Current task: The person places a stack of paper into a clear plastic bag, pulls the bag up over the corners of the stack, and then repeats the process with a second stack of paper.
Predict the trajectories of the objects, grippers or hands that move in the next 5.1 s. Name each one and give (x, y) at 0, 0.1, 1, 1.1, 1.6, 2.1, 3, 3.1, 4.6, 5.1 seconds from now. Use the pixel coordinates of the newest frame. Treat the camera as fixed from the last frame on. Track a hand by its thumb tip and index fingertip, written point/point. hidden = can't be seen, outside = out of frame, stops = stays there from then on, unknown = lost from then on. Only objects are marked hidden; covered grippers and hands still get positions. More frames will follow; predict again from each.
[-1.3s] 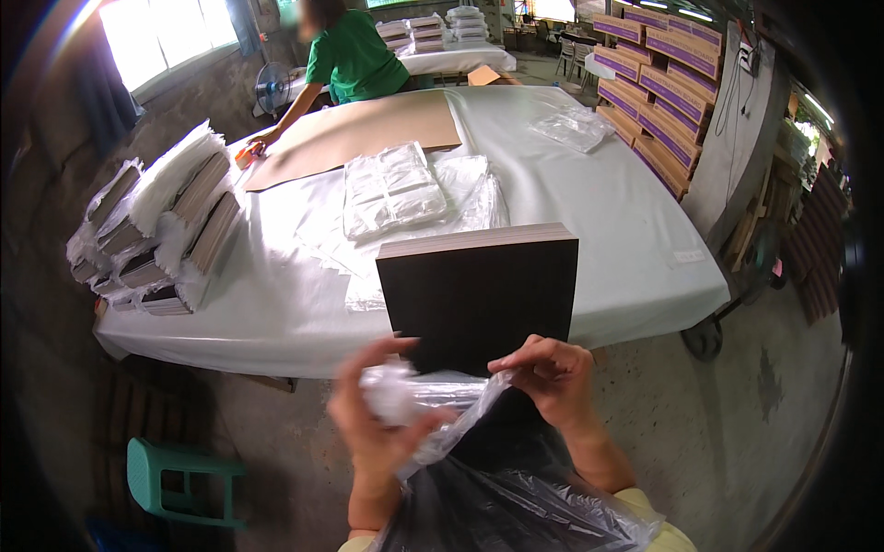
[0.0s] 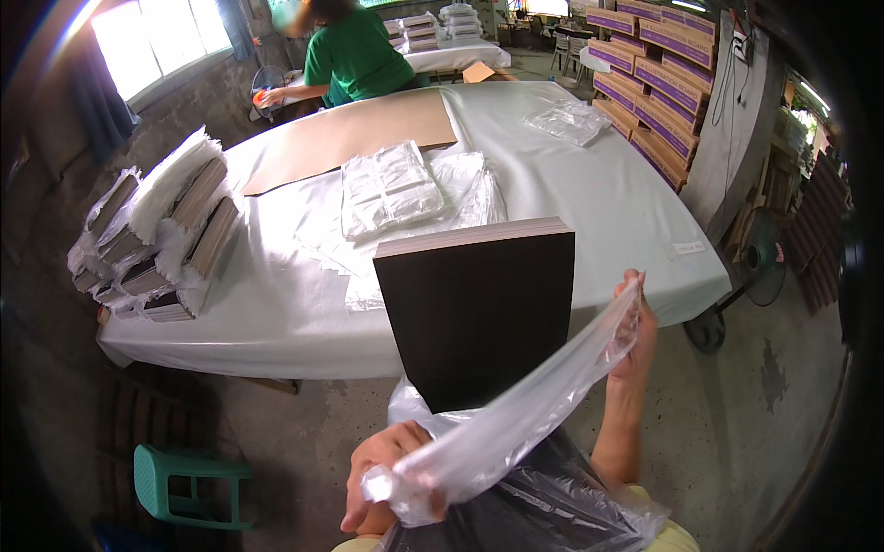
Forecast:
clear plastic bag: (504, 421) (495, 413) (543, 400) (522, 387) (484, 388) (419, 405) (478, 383) (478, 383) (473, 311) (471, 356)
black and white paper board: (478, 317) (478, 317) (478, 317) (478, 317) (478, 317) (478, 317) (478, 317) (478, 317) (480, 351) (477, 384)
left hand: (356, 527)/(426, 494) (340, 517)/(404, 476) (443, 455)/(458, 441) (436, 446)/(450, 429) (329, 417)/(373, 381) (319, 509)/(363, 456) (364, 419)/(348, 354) (365, 419)/(348, 353) (360, 319)/(365, 272) (353, 385)/(361, 360)
right hand: (635, 278)/(625, 285) (625, 280)/(614, 285) (671, 302)/(632, 288) (656, 294)/(624, 269) (672, 303)/(598, 260) (529, 387)/(516, 359) (659, 367)/(614, 327) (658, 378)/(605, 321) (581, 287)/(593, 255) (607, 304)/(617, 295)

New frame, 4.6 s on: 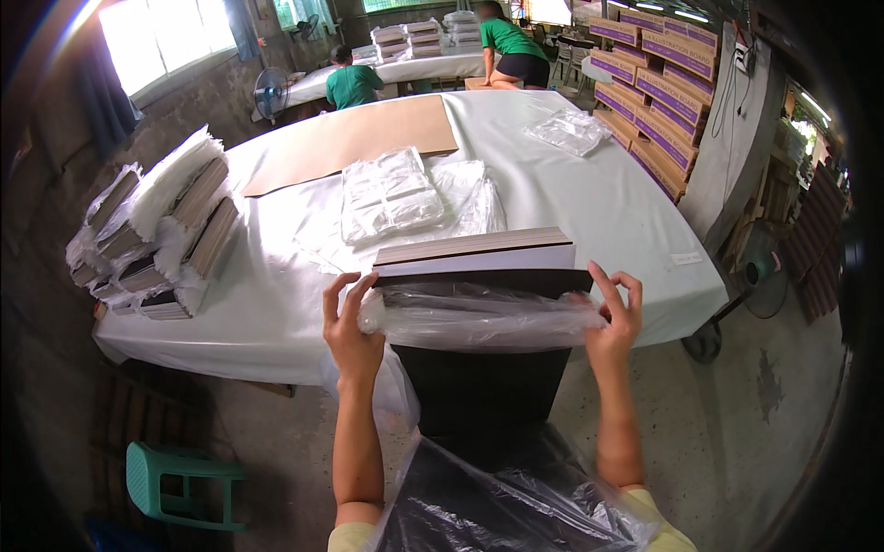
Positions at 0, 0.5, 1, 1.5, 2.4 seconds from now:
clear plastic bag: (477, 317) (473, 361) (487, 379) (491, 412) (494, 467)
black and white paper board: (482, 356) (480, 387) (480, 403) (487, 423) (494, 456)
left hand: (364, 321)/(371, 275) (357, 385)/(365, 361) (361, 382)/(374, 350) (381, 405)/(392, 381) (414, 433)/(418, 433)
right hand: (582, 296)/(594, 266) (607, 314)/(617, 305) (639, 351)/(631, 321) (625, 397)/(620, 333) (557, 424)/(561, 409)

